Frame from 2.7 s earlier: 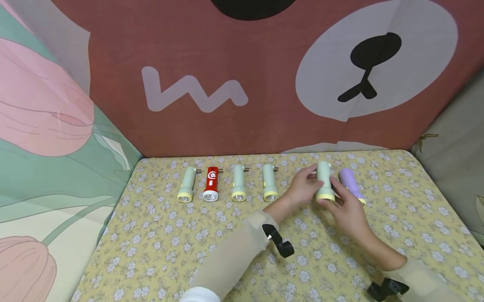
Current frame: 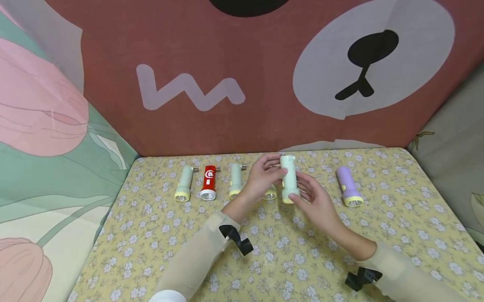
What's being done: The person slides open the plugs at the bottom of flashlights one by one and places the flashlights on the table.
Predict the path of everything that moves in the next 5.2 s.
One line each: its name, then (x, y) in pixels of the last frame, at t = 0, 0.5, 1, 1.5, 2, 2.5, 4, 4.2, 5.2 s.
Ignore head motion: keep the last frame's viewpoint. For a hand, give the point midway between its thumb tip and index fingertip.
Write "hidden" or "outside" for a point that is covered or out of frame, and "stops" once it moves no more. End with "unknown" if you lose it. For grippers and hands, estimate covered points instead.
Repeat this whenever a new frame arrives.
left hand: (286, 162) (289, 166) (289, 171) (291, 174) (290, 175) (290, 170) (294, 174) stops

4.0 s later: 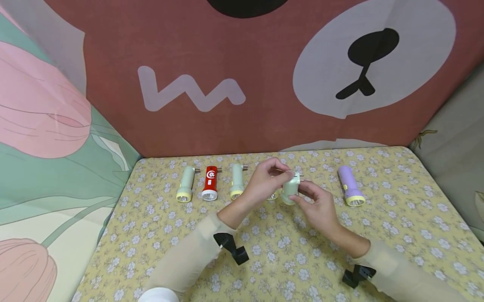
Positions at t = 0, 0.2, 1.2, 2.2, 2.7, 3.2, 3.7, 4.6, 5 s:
pale green flashlight: (290, 186) (290, 187) (290, 186) (292, 184) (291, 184) (290, 183) (290, 181) (291, 177) (293, 176)
left hand: (294, 174) (295, 174) (294, 172) (293, 171) (293, 173) (293, 171) (292, 167) (292, 160) (292, 161)
right hand: (293, 191) (292, 191) (292, 190) (295, 186) (294, 186) (293, 185) (296, 182) (298, 190) (300, 191)

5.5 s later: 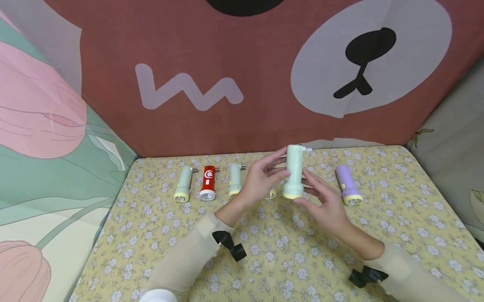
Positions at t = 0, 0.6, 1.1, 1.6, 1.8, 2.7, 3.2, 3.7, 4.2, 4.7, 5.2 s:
left hand: (291, 160) (294, 161) (296, 166) (296, 170) (295, 171) (295, 172) (295, 173) (295, 173) (297, 172) (297, 167) (304, 164)
right hand: (302, 186) (306, 181) (308, 181) (307, 184) (306, 184) (306, 184) (306, 184) (305, 184) (306, 183) (309, 182) (315, 184)

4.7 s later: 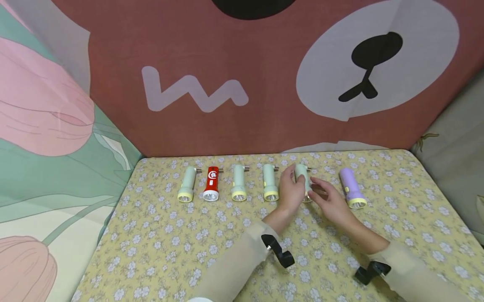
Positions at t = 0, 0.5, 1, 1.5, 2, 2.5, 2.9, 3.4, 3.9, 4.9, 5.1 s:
left hand: (300, 169) (308, 166) (323, 166) (335, 166) (344, 172) (347, 177) (349, 180) (350, 180) (349, 180) (347, 175) (343, 174)
right hand: (313, 184) (319, 186) (340, 188) (356, 186) (359, 191) (360, 192) (359, 193) (357, 193) (356, 194) (356, 190) (351, 188)

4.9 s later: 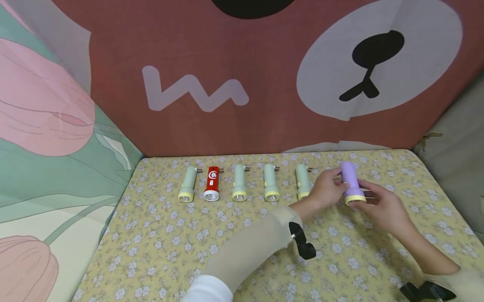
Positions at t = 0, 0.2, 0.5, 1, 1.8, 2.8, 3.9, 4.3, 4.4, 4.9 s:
purple flashlight: (352, 183) (347, 181) (339, 178) (320, 176) (296, 178) (286, 177) stops
left hand: (349, 175) (344, 174) (335, 172) (317, 170) (293, 172) (280, 164) stops
right hand: (357, 190) (352, 189) (344, 187) (325, 185) (300, 187) (289, 187) stops

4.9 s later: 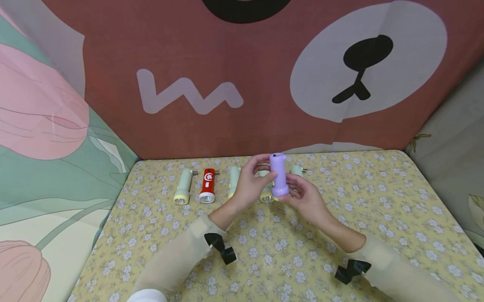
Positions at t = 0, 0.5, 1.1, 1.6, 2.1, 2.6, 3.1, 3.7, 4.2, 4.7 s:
left hand: (276, 165) (278, 167) (277, 169) (278, 173) (278, 175) (278, 174) (279, 177) (277, 171) stops

